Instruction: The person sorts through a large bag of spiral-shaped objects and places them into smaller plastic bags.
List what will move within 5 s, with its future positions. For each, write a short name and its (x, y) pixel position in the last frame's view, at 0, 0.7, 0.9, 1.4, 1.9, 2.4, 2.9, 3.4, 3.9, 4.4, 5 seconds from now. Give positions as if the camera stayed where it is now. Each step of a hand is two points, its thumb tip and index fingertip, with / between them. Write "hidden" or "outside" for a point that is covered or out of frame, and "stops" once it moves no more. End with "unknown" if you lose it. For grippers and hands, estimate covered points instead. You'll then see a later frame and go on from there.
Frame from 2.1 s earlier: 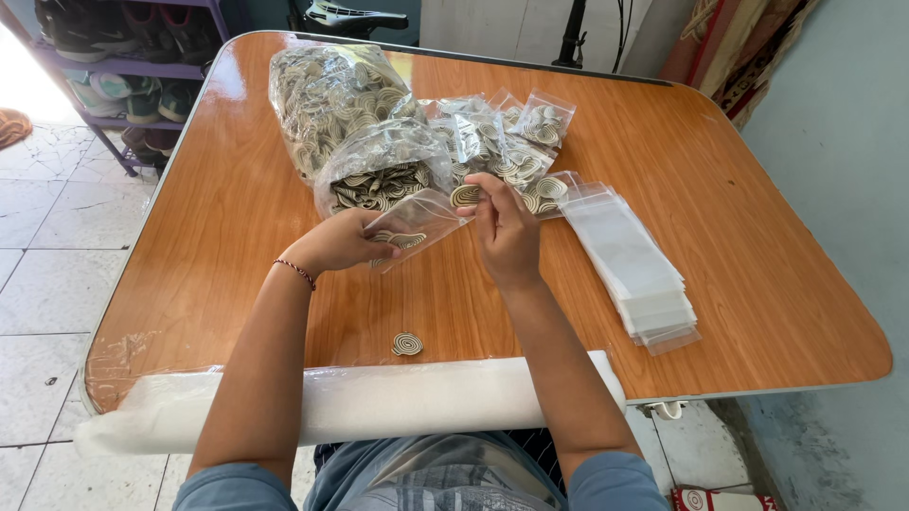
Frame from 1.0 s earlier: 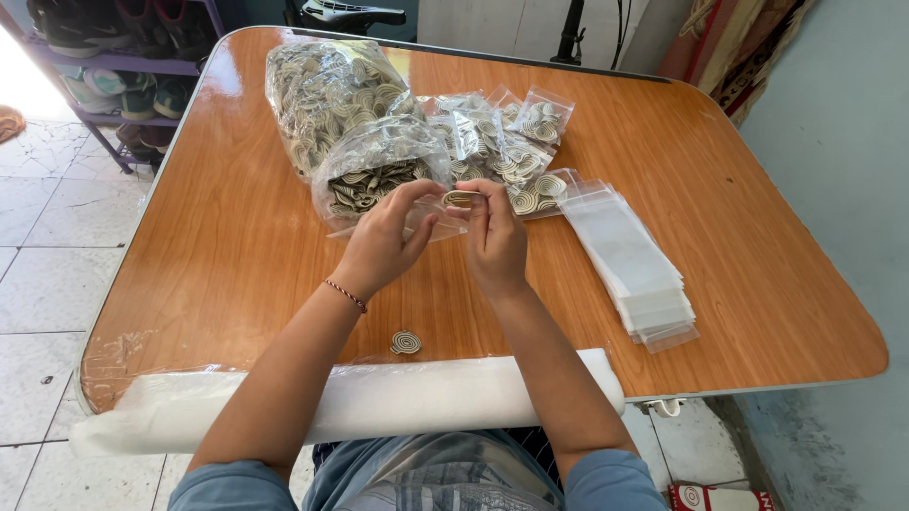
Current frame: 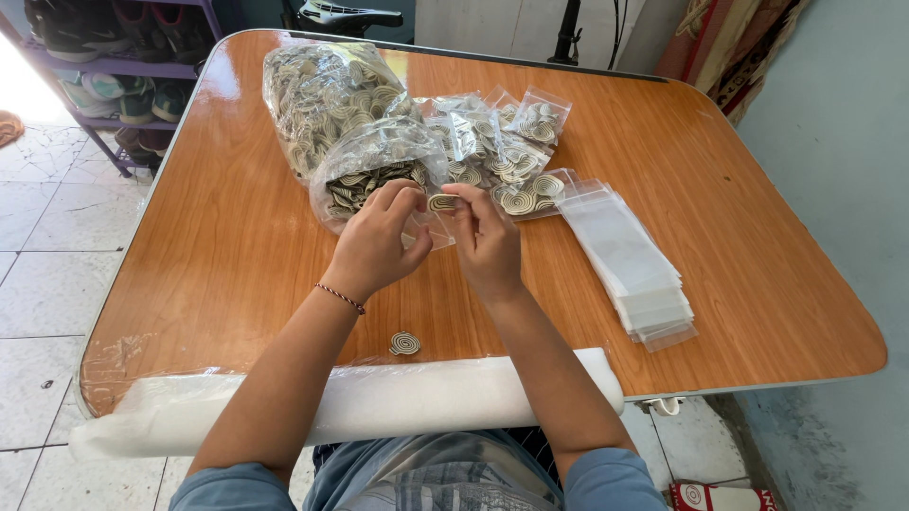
small clear zip bag: (429, 231) (419, 228) (419, 226) (413, 231) (425, 207) (424, 196) (417, 206) (418, 205) (443, 244) (410, 220) (314, 165)
striped spiral chip: (445, 203) (427, 211) (424, 211) (412, 226) (412, 219) (423, 200) (405, 210) (415, 208) (438, 249) (403, 228) (315, 185)
left hand: (425, 228)/(421, 212) (403, 204)/(406, 201) (404, 202)/(404, 201) (399, 195)/(399, 192) (418, 243)/(418, 200) (399, 187)/(416, 176) (429, 207)/(415, 195) (415, 194)/(382, 159) (435, 224)/(427, 212) (409, 202)/(403, 188) (300, 156)/(285, 146)
right hand: (464, 200)/(451, 192) (434, 211)/(438, 201) (436, 210)/(427, 197) (434, 212)/(425, 196) (469, 175)/(461, 162) (448, 201)/(451, 168) (450, 204)/(441, 192) (443, 207)/(443, 201) (443, 229)/(443, 225) (461, 200)/(449, 210) (443, 226)/(438, 217)

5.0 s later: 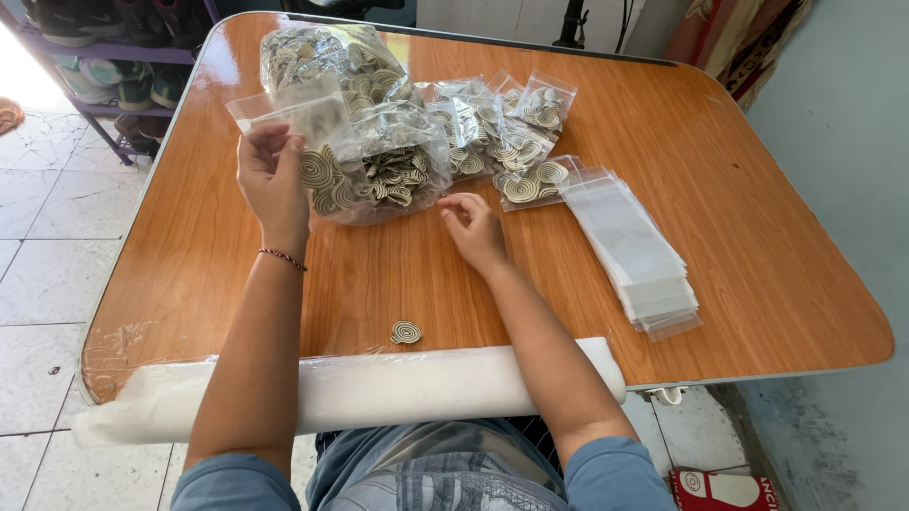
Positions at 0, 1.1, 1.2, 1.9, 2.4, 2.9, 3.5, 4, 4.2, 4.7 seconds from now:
small clear zip bag: (313, 149) (267, 139) (270, 141) (303, 143) (294, 143) (288, 144) (279, 146) (361, 197) (357, 192) (329, 172)
striped spiral chip: (314, 169) (274, 160) (277, 160) (300, 167) (293, 166) (288, 165) (281, 164) (349, 204) (346, 201) (319, 183)
striped spiral chip: hidden hidden hidden hidden hidden (379, 184) (427, 208) (426, 206) (420, 208) (418, 211)
left hand: (297, 139)/(282, 129) (249, 131)/(236, 119) (252, 130)/(239, 119) (282, 138)/(272, 124) (274, 136)/(263, 122) (267, 134)/(257, 122) (259, 133)/(247, 122) (353, 173)/(351, 163) (346, 171)/(344, 161) (301, 148)/(300, 145)
right hand: (445, 213)/(440, 203) (378, 206)/(370, 184) (371, 200)/(366, 184) (363, 194)/(363, 175) (355, 193)/(358, 174) (397, 193)/(389, 186) (434, 206)/(429, 196) (438, 204)/(436, 191) (432, 210)/(430, 195) (426, 215)/(423, 196)

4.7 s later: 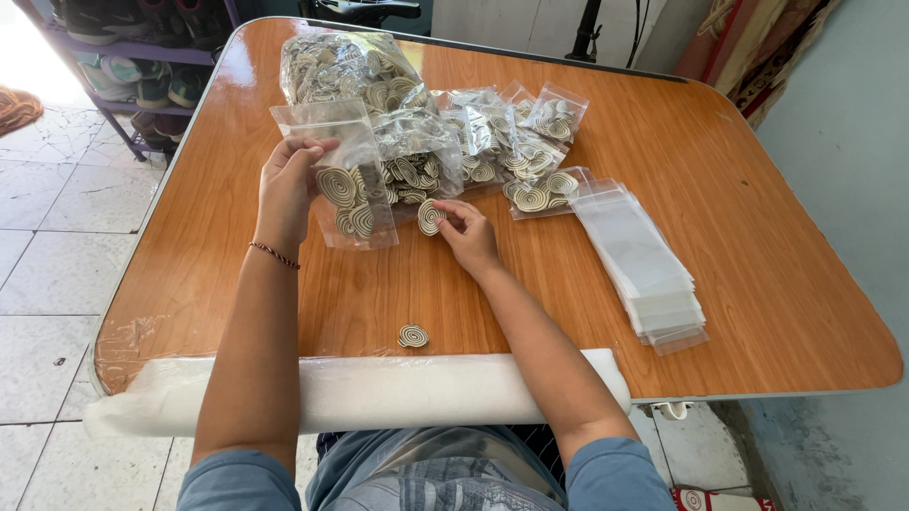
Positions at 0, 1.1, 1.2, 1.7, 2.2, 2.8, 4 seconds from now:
right hand: (437, 222)/(435, 203) (393, 159)/(395, 167) (393, 154)/(398, 163) (406, 166)/(414, 173) (406, 154)/(405, 163) (395, 143)/(396, 154) (480, 238)/(478, 242)

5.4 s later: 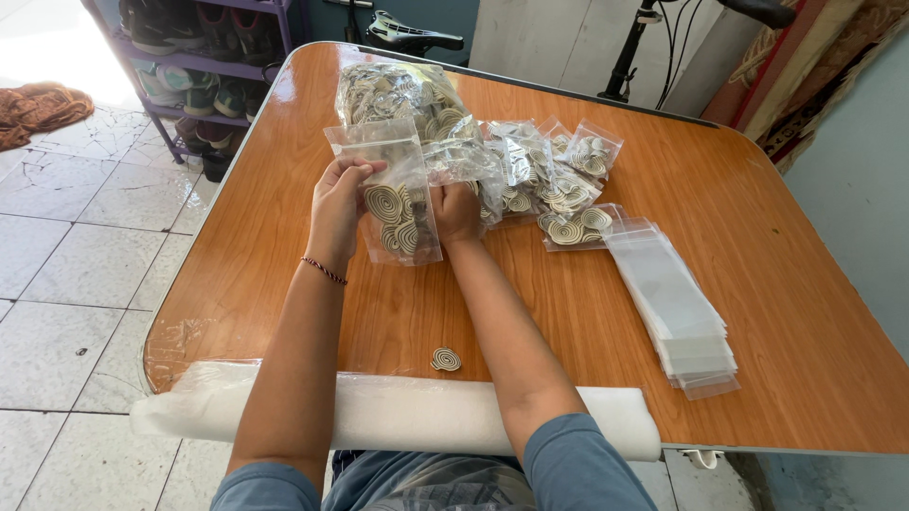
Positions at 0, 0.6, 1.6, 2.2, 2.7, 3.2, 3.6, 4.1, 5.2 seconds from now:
small clear zip bag: (391, 192) (400, 196) (446, 225) (444, 227) (449, 225) (447, 225) (445, 222) (444, 221) (460, 244)
striped spiral chip: (384, 203) (391, 206) (439, 228) (437, 230) (441, 227) (439, 227) (437, 226) (434, 229) hidden
striped spiral chip: hidden hidden hidden (493, 268) (493, 268) (493, 268) (493, 268) (489, 263) (491, 213)
left hand: (369, 169)/(367, 166) (376, 173)/(374, 170) (438, 196)/(441, 190) (435, 194)/(438, 189) (438, 194)/(440, 195) (437, 194)/(437, 194) (424, 181)/(442, 183) (425, 184)/(440, 185) (467, 208)/(457, 206)
right hand: (431, 183)/(440, 199) (431, 231)/(434, 231) (455, 245)/(465, 266) (487, 325)/(499, 345) (536, 452)/(562, 463) (469, 496)/(472, 495) (524, 507)/(482, 499) (488, 286)/(485, 261) (490, 231)/(499, 216)

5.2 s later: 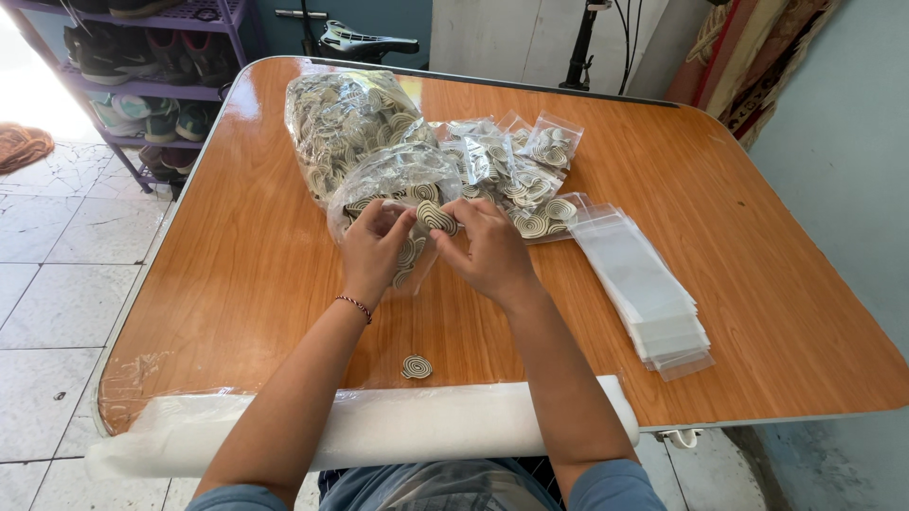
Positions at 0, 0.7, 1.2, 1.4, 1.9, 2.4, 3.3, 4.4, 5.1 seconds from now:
small clear zip bag: (412, 251) (422, 258) (423, 258) (423, 249) (420, 241) (419, 244) (400, 304) (451, 264) (444, 279)
striped spiral chip: (436, 217) (450, 218) (451, 226) (445, 221) (431, 209) (431, 214) (425, 266) (451, 257) (455, 271)
left hand: (417, 214)/(408, 213) (424, 216)/(421, 219) (420, 216)/(424, 225) (419, 213)/(426, 221) (408, 203)/(414, 204) (404, 204)/(412, 205) (431, 251)/(411, 229) (449, 286)/(447, 210) (471, 298)/(450, 206)
right hand: (438, 236)/(447, 220) (459, 228)/(460, 224) (459, 232)/(458, 236) (465, 215)/(450, 219) (453, 204)/(454, 200) (433, 226)/(453, 205) (433, 253)/(438, 242) (478, 248)/(475, 232) (468, 269)/(469, 255)

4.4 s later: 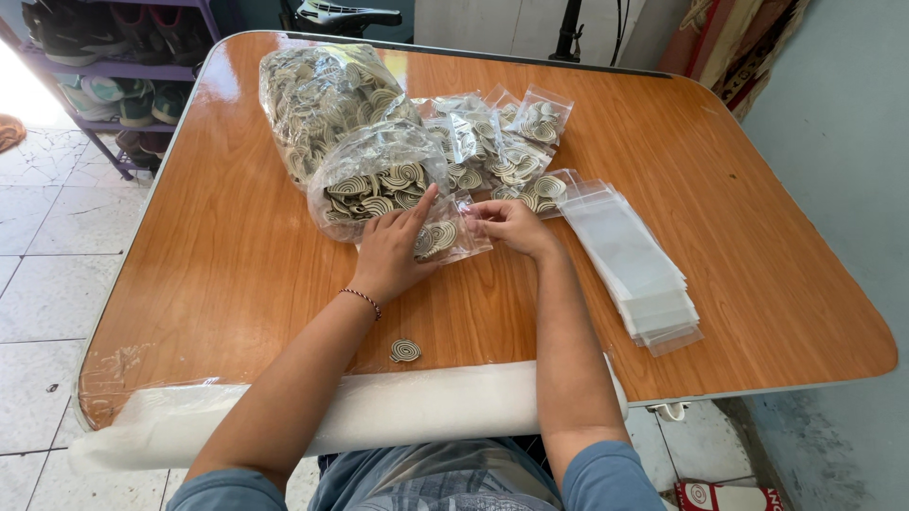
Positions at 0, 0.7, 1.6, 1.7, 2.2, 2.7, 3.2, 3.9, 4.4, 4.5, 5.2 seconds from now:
small clear zip bag: (438, 244) (431, 260) (388, 283) (386, 283) (385, 284) (382, 289) (388, 284) (387, 285) (399, 266) (400, 259) (400, 252)
striped spiral chip: (438, 237) (441, 251) (400, 262) (400, 261) (399, 262) (397, 266) (401, 262) (400, 263) (406, 242) (404, 230) (403, 224)
striped spiral chip: hidden hidden hidden hidden hidden hidden (397, 203) (404, 228) (469, 183) (475, 191) (468, 187)
left hand: (437, 266)/(432, 188) (458, 278)/(434, 184) (401, 285)/(389, 261) (401, 284)/(389, 260) (401, 289)/(386, 264) (404, 286)/(395, 260) (402, 287)/(385, 262) (403, 287)/(388, 261) (410, 264)/(391, 247) (411, 254)/(389, 241) (417, 250)/(385, 239)
right hand: (465, 227)/(462, 210) (456, 248)/(456, 234) (418, 262)/(417, 248) (419, 260)/(417, 248) (408, 223)/(390, 220) (385, 246)/(373, 229) (410, 227)/(403, 215) (416, 237)/(412, 224) (483, 185)/(482, 188) (489, 181)/(487, 186) (460, 193)/(463, 185)

